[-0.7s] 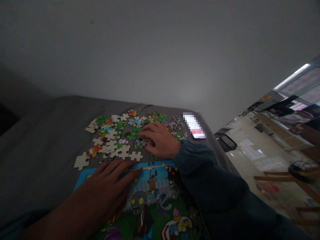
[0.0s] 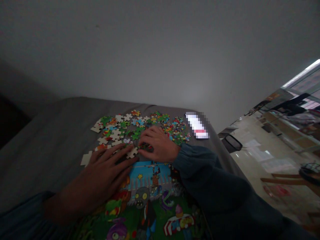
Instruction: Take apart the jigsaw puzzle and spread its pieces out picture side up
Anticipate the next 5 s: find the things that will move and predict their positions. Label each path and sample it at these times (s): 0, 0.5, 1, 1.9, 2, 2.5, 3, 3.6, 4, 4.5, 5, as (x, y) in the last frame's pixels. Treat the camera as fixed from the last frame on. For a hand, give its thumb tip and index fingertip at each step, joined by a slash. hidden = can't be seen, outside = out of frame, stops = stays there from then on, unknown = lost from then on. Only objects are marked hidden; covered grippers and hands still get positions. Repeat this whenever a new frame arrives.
green corner puzzle piece: (86, 159) (86, 159) (86, 159) (84, 139) (84, 139) (83, 138) (83, 138) hidden hidden hidden hidden
orange puzzle piece: (133, 153) (121, 158) (121, 158) (121, 158) (121, 158) (121, 158) (121, 158) (121, 158) (131, 150) stops
green puzzle piece: hidden hidden (112, 151) (112, 151) (112, 151) (112, 151) (112, 151) (103, 137) (104, 150) (82, 156) (82, 156)
left hand: (125, 168)/(138, 160) (111, 147)/(118, 143) (90, 142)/(90, 140) (91, 167)/(90, 161) (104, 157)/(104, 149) (119, 157)/(115, 154) (111, 148)/(115, 143) (101, 139)/(101, 135) (100, 151)/(103, 151) (69, 143)/(75, 145) (100, 132)/(97, 124)
right hand: (138, 150)/(139, 145) (134, 152)/(129, 145) (128, 154)/(127, 147) (138, 141)/(131, 135) (131, 151)/(122, 145) (130, 153)/(123, 154) (135, 147)/(124, 142) (125, 161)/(120, 153) (132, 155)/(130, 154) (129, 150)/(122, 143) (133, 149)/(133, 152)

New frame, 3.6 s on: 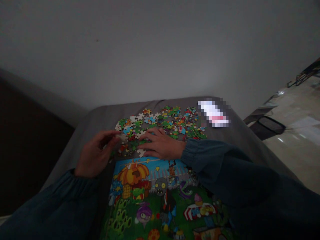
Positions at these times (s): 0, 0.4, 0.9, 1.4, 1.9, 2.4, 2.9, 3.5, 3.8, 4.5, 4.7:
orange puzzle piece: (142, 152) (146, 146) (147, 147) (148, 147) (145, 151) stops
green puzzle piece: (122, 137) (124, 147) (110, 154) (110, 154) (110, 154) hidden hidden hidden hidden hidden hidden
green edge puzzle piece: (118, 127) (118, 127) (118, 127) (117, 130) (110, 135) hidden hidden hidden hidden hidden hidden
colorful white-backed puzzle piece: hidden hidden hidden (125, 139) (125, 139) (124, 138) (119, 137) (122, 128) (114, 128) hidden hidden
left hand: (120, 138)/(120, 135) (121, 149)/(124, 148) (99, 144)/(104, 146) (120, 133)/(117, 126) (109, 137)/(112, 132) (124, 140)/(125, 137) (114, 140)/(115, 139) (122, 129)/(121, 128) (113, 132)/(114, 127) (120, 125)/(118, 127) (115, 122)/(114, 124)
right hand: (143, 155)/(138, 149) (148, 149)/(146, 149) (145, 146)/(139, 140) (148, 144)/(148, 147) (147, 143)/(149, 146) (147, 143)/(149, 146) (147, 144)/(149, 146) (147, 143)/(149, 146) (147, 143)/(149, 147) stops

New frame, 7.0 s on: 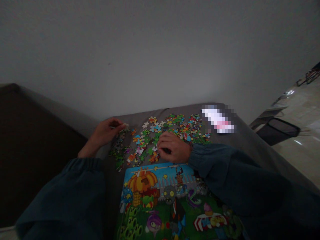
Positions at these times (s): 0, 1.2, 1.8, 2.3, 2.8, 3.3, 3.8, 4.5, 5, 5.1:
left hand: (127, 126)/(124, 127) (124, 132)/(124, 133) (130, 135)/(129, 130) (126, 135)/(126, 132) (155, 144)/(156, 138) (153, 149)/(155, 147) (145, 130)/(146, 130) (153, 130)/(154, 127) (151, 133)/(148, 135) (150, 132)/(148, 135)
right hand: (158, 150)/(159, 154) (143, 135)/(141, 133) (152, 137)/(147, 137) (150, 133)/(144, 133) (157, 127)/(150, 121) (147, 129)/(146, 126) (154, 139)/(155, 137) (160, 125)/(160, 124) (157, 120)/(156, 123) (156, 124)/(157, 124)

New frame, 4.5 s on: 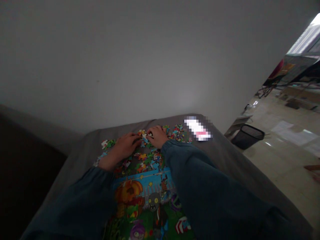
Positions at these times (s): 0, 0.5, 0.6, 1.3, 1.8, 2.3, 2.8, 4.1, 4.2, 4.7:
colorful white-backed puzzle piece: hidden (142, 146) (142, 146) (142, 146) (142, 153) (130, 148) hidden hidden hidden hidden
orange white-backed puzzle piece: hidden (145, 143) (145, 143) (145, 143) (145, 143) (146, 144) (149, 135) (140, 134) stops
left hand: (141, 142)/(141, 139) (137, 145)/(135, 147) (137, 144)/(135, 148) (136, 139)/(135, 140) (142, 155)/(140, 154) (130, 138)/(127, 141) (143, 135)/(140, 135) (131, 167)/(131, 164) (127, 171)/(128, 166) (119, 173)/(118, 171)
right hand: (147, 136)/(147, 135) (144, 133)/(143, 135) (143, 136)/(144, 136) (151, 133)/(148, 132) (153, 140)/(151, 137) (147, 146)/(146, 143) (147, 144)/(145, 141) (211, 137)/(224, 144) (211, 140)/(224, 149) (216, 146)/(233, 161)

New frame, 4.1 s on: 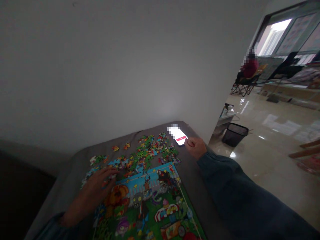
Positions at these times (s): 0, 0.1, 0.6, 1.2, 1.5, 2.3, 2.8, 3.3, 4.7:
left hand: (118, 177)/(120, 175) (115, 181)/(117, 177) (108, 184)/(108, 183) (111, 189)/(115, 184) (118, 190)/(120, 182) (118, 193)/(118, 186) (121, 197)/(121, 185) (126, 197)/(131, 186) (116, 159)/(115, 152)
right hand: (186, 141)/(194, 147) (185, 144)/(195, 151) (188, 149)/(201, 160) (189, 150)/(202, 159) (188, 150)/(201, 158) (177, 143)/(186, 128) (177, 145)/(179, 138) (166, 158)/(164, 155) (162, 159)/(156, 153)

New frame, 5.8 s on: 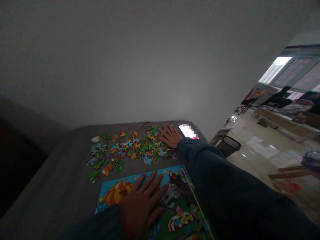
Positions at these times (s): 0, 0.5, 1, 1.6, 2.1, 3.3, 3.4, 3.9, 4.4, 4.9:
right hand: (159, 137)/(160, 129) (160, 136)/(161, 128) (164, 133)/(167, 126) (169, 150)/(166, 139) (173, 156)/(171, 142) (160, 148)/(157, 137) (155, 147)/(153, 137) (146, 154)/(143, 142) (146, 160)/(145, 144) (144, 146)/(145, 133)

